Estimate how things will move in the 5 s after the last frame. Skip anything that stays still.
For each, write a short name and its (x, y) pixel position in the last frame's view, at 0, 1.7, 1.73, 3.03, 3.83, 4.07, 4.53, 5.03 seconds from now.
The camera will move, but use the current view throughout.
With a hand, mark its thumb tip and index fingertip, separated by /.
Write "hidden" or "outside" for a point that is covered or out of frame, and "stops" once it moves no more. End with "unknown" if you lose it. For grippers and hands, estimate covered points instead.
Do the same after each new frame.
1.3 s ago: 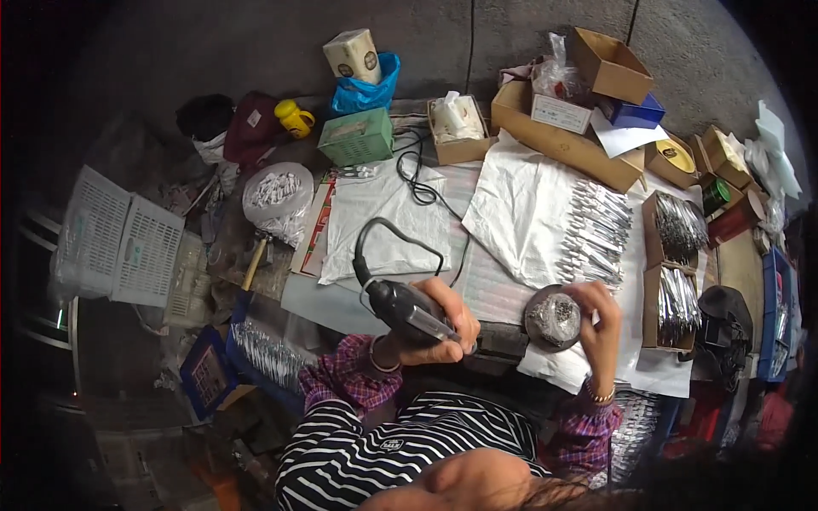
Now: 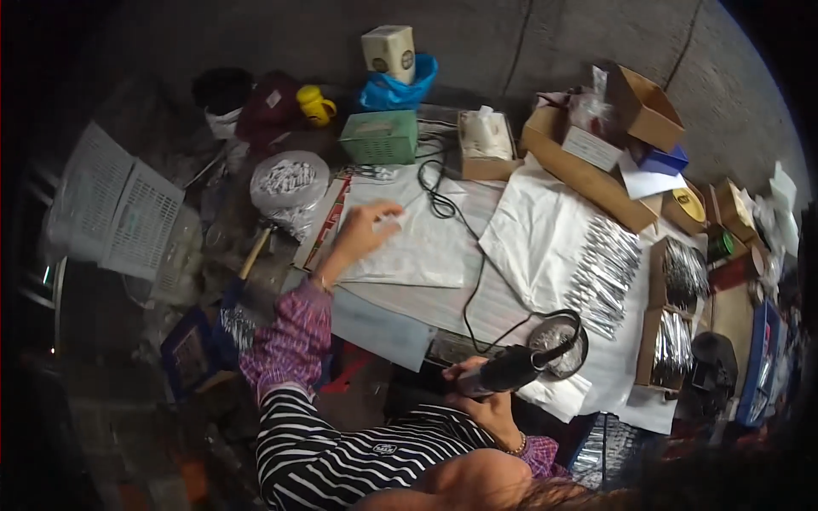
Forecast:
black corded electric screwdriver: (498, 373) (480, 363) (480, 363) (479, 361) (360, 159) (356, 29) (395, 113) (392, 122)
left hand: (396, 229)/(402, 212) (366, 173)/(370, 167) (366, 173)/(370, 168) (350, 168)/(351, 160) (395, 194)/(404, 204) (369, 62)/(350, 56) (389, 134)/(388, 103) (391, 144)/(393, 113)
right hand: (445, 402)/(462, 369) (433, 393)/(444, 371) (433, 395)/(443, 370) (430, 393)/(438, 377) (455, 385)/(459, 361) (478, 405)/(466, 392) (484, 409)/(474, 399) (485, 411)/(474, 400)

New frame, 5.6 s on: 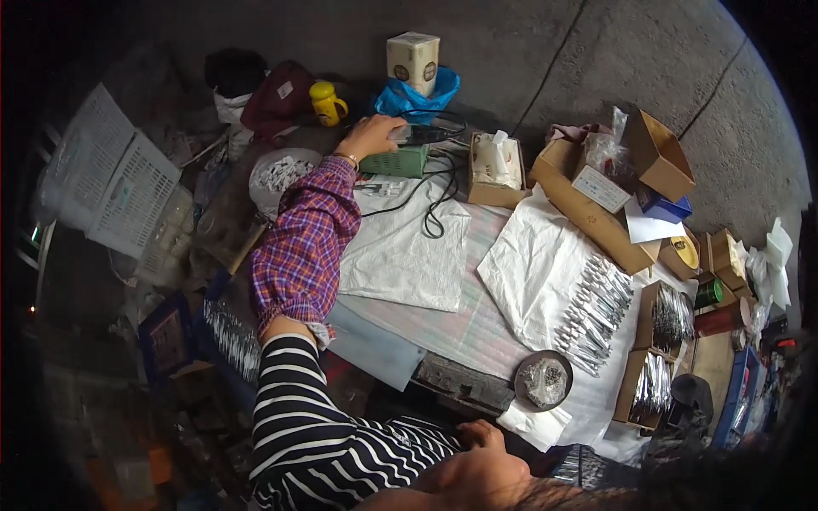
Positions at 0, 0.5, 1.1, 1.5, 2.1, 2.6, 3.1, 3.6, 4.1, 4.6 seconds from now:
small red-handled screwdriver: hidden hidden hidden hidden hidden hidden (362, 410) (438, 429) (418, 434) (442, 451)
left hand: (395, 147)/(407, 124) (410, 148)/(421, 124) (294, 198)/(297, 187) (296, 220)/(299, 203) (310, 346)/(303, 342) (267, 355)/(266, 336) (363, 419)/(369, 408) (441, 431)/(439, 427) (422, 436)/(418, 433) (447, 455)/(446, 451)
right hand: (473, 440)/(460, 428) (479, 443)/(466, 427) (470, 436)/(459, 424) (476, 436)/(462, 423) (483, 436)/(469, 424) (462, 439)/(458, 426) (496, 455)/(504, 447) (466, 470)/(473, 465) (465, 440)/(472, 436) (454, 507)/(459, 503)

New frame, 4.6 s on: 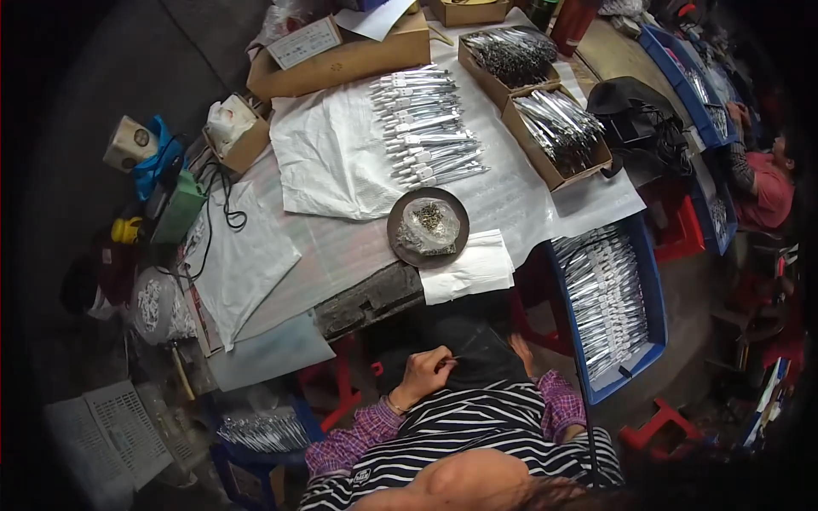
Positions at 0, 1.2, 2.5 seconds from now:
small red-handled screwdriver: (444, 363) (529, 377) (417, 399)
left hand: (453, 362)/(446, 360) (541, 382)/(547, 363) (437, 413)/(440, 404)
right hand: (535, 383)/(537, 375) (477, 266)/(477, 257) (648, 486)/outside

